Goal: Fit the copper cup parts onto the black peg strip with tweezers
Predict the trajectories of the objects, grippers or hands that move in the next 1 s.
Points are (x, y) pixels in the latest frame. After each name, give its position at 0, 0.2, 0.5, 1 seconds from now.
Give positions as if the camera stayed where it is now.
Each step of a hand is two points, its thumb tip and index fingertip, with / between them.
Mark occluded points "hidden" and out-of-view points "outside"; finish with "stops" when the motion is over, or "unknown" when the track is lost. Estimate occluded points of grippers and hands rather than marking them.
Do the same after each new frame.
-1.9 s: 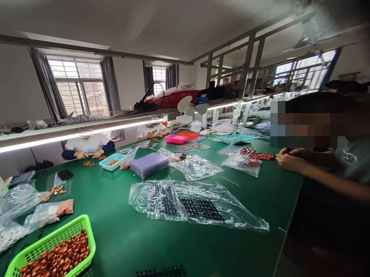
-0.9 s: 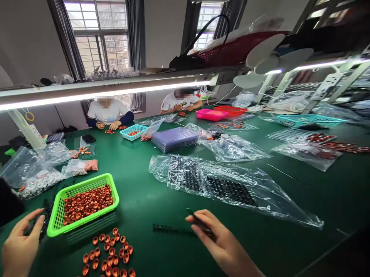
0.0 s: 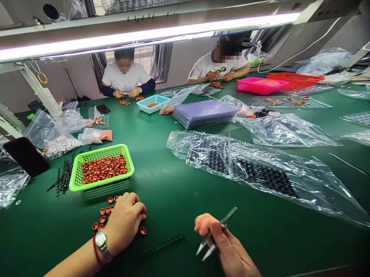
metal tweezers with white tips: (217, 232) (218, 227) (214, 232) (205, 232)
black peg strip: (165, 244) (176, 239) (174, 236) (169, 235)
left hand: (141, 212)/(145, 217) (170, 244)/(168, 249) (173, 259)/(171, 260) (166, 257)/(165, 259)
right hand: (212, 222)/(200, 237) (200, 224)/(194, 226) (187, 226)/(190, 229) (178, 225)/(183, 233)

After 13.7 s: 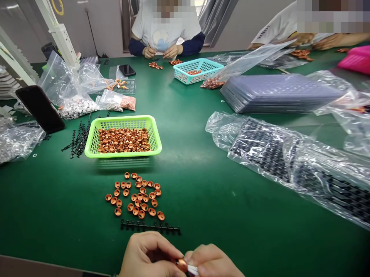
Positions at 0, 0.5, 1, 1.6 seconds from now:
metal tweezers with white tips: hidden hidden (234, 253) (207, 241)
black peg strip: (150, 227) (150, 227) (150, 227) (164, 226)
small copper cup: (181, 264) (176, 254) (142, 173) hidden
left hand: outside/(178, 260) (180, 266)/(178, 252) (143, 182)/(149, 174) (156, 225)/(161, 231)

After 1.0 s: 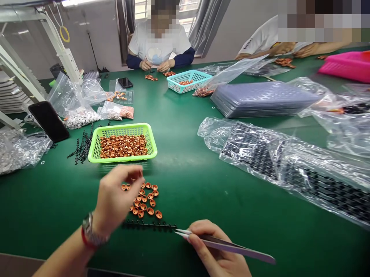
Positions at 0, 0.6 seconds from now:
metal tweezers with white tips: (225, 245) (202, 237)
black peg strip: (149, 225) (162, 224)
left hand: (141, 183)/(147, 175) (156, 224)/(160, 229)
right hand: (188, 232)/(189, 236) (174, 224)/(174, 232)

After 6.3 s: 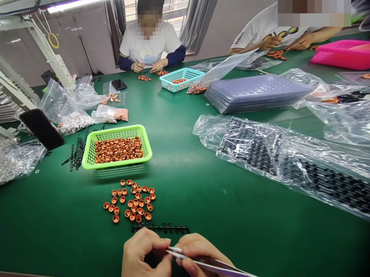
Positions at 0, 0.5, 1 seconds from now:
left hand: (165, 252)/(173, 247) (142, 210)/(148, 207) (144, 183)/(149, 183)

